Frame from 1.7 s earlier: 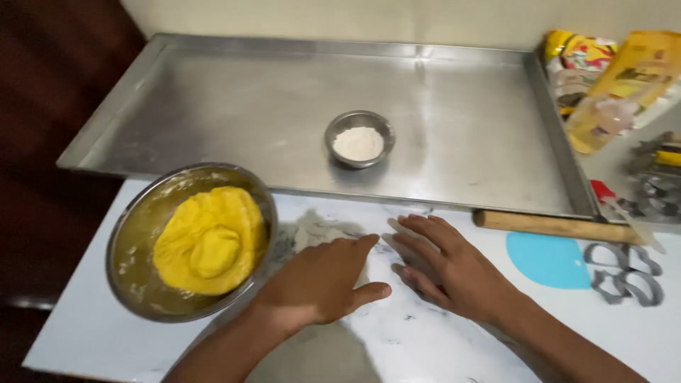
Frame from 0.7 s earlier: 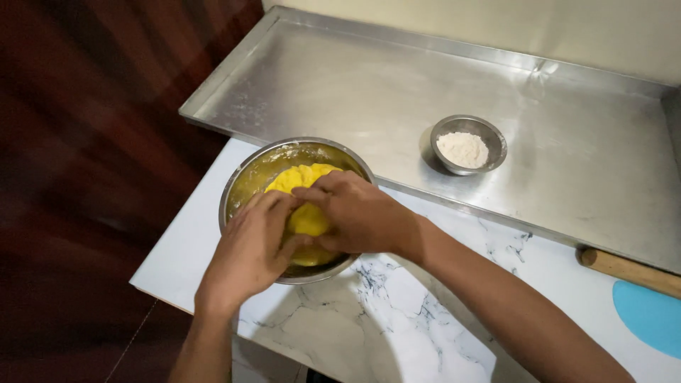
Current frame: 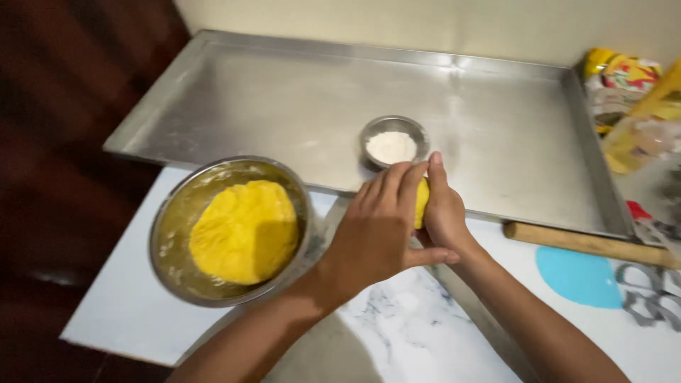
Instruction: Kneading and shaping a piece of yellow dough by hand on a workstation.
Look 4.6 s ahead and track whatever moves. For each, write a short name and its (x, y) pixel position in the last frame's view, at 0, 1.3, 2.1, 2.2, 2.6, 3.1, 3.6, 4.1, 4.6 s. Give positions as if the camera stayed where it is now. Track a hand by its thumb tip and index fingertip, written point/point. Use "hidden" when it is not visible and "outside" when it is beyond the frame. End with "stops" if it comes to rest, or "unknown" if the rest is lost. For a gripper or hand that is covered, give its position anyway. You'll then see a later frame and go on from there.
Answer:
small piece of yellow dough: (417, 203) (403, 230) (404, 245) (404, 247) (407, 235) (408, 240) (405, 243) (408, 236) (409, 238)
left hand: (456, 264)/(423, 164) (417, 263)/(389, 196) (396, 248)/(383, 231) (390, 245)/(385, 234) (407, 262)/(396, 209) (405, 267)/(390, 233) (402, 245)/(386, 245) (412, 263)/(401, 231) (408, 257)/(392, 246)
right hand: (438, 156)/(405, 188) (392, 236)/(401, 231) (384, 277)/(399, 232) (385, 274)/(404, 238) (397, 251)/(406, 236) (405, 242)/(405, 254) (393, 281)/(403, 223) (405, 250)/(409, 229) (414, 242)/(416, 254)

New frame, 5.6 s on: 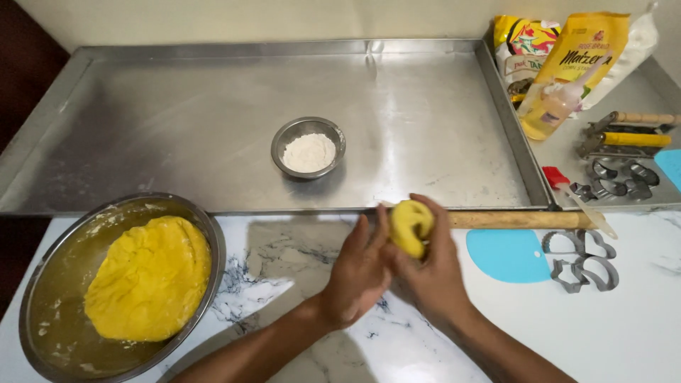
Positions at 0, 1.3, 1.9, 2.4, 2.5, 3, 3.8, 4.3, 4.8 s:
small piece of yellow dough: (411, 228) (398, 243) (399, 239) (390, 250) (390, 253) (387, 243) (400, 239) (386, 241) (387, 251)
left hand: (360, 216)/(414, 211) (415, 258)/(394, 230) (402, 223)/(386, 212) (391, 219)/(376, 231) (389, 218)/(376, 232) (383, 211)/(377, 236) (387, 231)/(383, 203) (372, 215)/(375, 224) (374, 206)/(377, 222)
right hand: (387, 244)/(408, 194) (385, 278)/(393, 230) (392, 240)/(398, 231) (368, 264)/(394, 242) (371, 255)/(392, 246) (396, 224)/(397, 234) (390, 230)/(397, 226) (377, 239)/(393, 228) (386, 231)/(393, 239)

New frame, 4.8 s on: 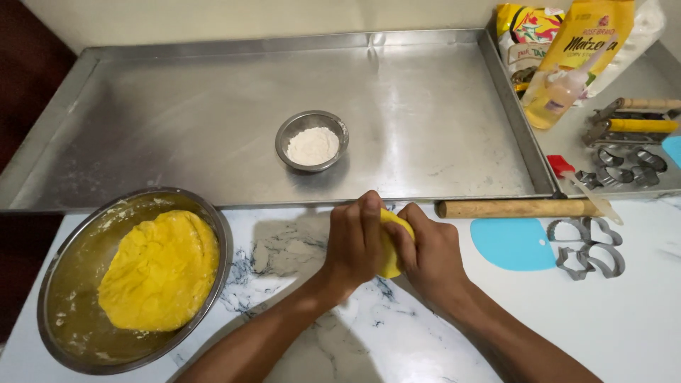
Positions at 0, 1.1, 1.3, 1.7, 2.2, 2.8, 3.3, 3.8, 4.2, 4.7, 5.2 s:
small piece of yellow dough: (392, 242) (402, 235) (400, 231) (405, 228) (403, 226) (405, 225) (400, 227) (403, 227) (401, 219) (405, 223) (394, 219)
left hand: (377, 197)/(381, 214) (415, 252)/(397, 235) (408, 242)/(399, 222) (409, 228)/(401, 225) (401, 214)/(388, 221) (409, 237)/(395, 214) (395, 227)/(392, 203) (418, 271)/(394, 190) (411, 239)/(396, 210) (406, 226)/(397, 209) (390, 210)/(384, 206)
right hand: (390, 223)/(397, 230) (401, 235)/(413, 223) (407, 225)/(419, 223) (408, 217)/(411, 222) (419, 210)/(419, 214) (413, 213)/(424, 208) (412, 224)/(411, 211) (412, 227)/(407, 209) (406, 250)/(406, 208) (412, 230)/(413, 217) (406, 234)/(410, 192)

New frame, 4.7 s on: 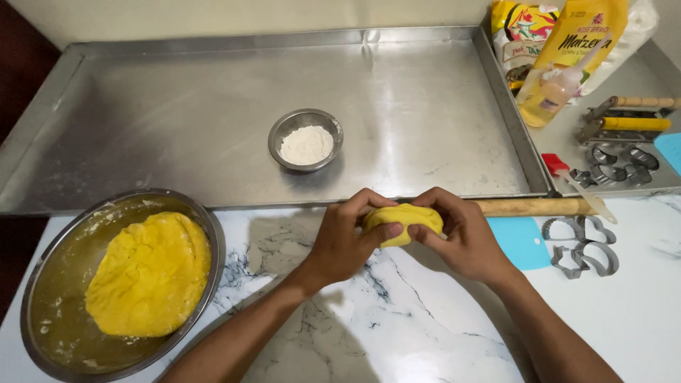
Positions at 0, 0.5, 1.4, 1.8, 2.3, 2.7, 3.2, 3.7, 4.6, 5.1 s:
small piece of yellow dough: (402, 223) (391, 219) (387, 221) (388, 225) (392, 225) (394, 226) (391, 227) (399, 228) (406, 207) (415, 207)
left hand: (403, 226)/(394, 209) (387, 210)/(380, 206) (394, 220)/(383, 208) (398, 224)/(385, 213) (394, 221)/(385, 209) (398, 242)/(387, 205) (390, 240)/(382, 203) (404, 267)/(388, 204) (390, 182)/(400, 186) (380, 158)/(427, 168)
right hand: (409, 230)/(410, 216) (403, 234)/(407, 192) (413, 218)/(418, 214) (405, 230)/(411, 215) (400, 239)/(407, 198) (407, 233)/(411, 197) (404, 237)/(406, 200) (392, 252)/(392, 201) (460, 174)/(435, 181) (463, 148)/(392, 133)

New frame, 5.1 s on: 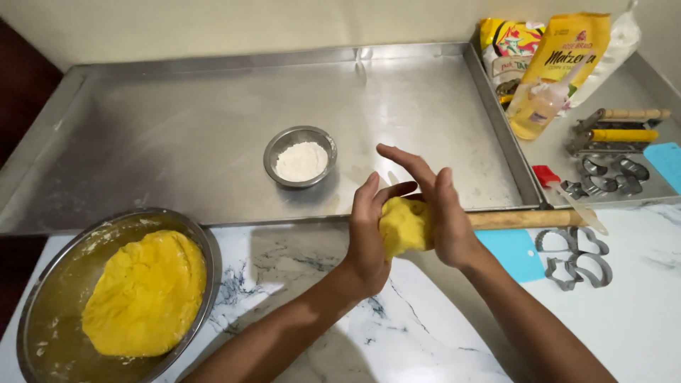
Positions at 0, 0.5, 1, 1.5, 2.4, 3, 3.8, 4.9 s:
small piece of yellow dough: (405, 226) (386, 224) (379, 224) (414, 214) (366, 220) (384, 242) (382, 228) hidden
left hand: (370, 177)/(417, 186) (357, 191)/(408, 202) (343, 171)/(403, 176) (347, 170)/(391, 182) (331, 171)/(373, 203) (322, 176)/(366, 185) (396, 230)/(396, 203) (277, 159)/(307, 166)
right hand: (448, 170)/(381, 153) (401, 213)/(395, 144) (381, 249)/(357, 179) (445, 196)/(400, 194) (424, 178)/(394, 146) (366, 249)/(365, 219) (413, 175)/(359, 203) (309, 254)/(316, 188)

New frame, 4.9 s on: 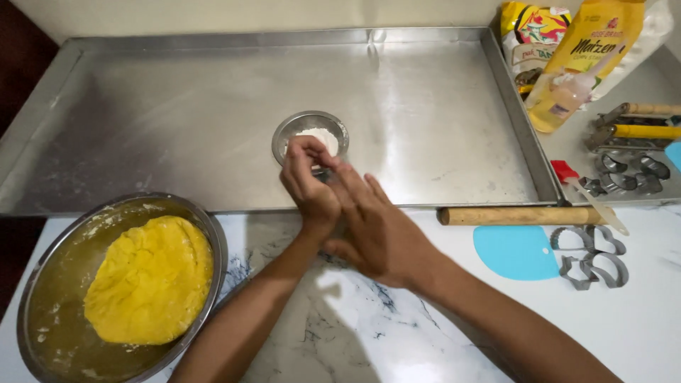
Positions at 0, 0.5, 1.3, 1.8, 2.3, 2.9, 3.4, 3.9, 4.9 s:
small piece of yellow dough: hidden (365, 263) (403, 278) (426, 265) (437, 283) (449, 302) (407, 261) (398, 269) (400, 277)
left hand: (292, 145)/(322, 153) (291, 142)/(321, 157) (307, 143)/(328, 162) (289, 139)/(318, 160) (300, 146)/(323, 164) (308, 146)/(327, 167) (320, 146)/(333, 168) (320, 145)/(332, 167) (311, 144)/(330, 164)
right hand: (324, 246)/(333, 177) (358, 274)/(347, 230) (417, 306)/(408, 254) (319, 280)/(312, 210) (389, 276)/(386, 222) (427, 301)/(433, 272) (417, 219)/(391, 241) (395, 259)/(372, 256) (361, 270)/(358, 218)

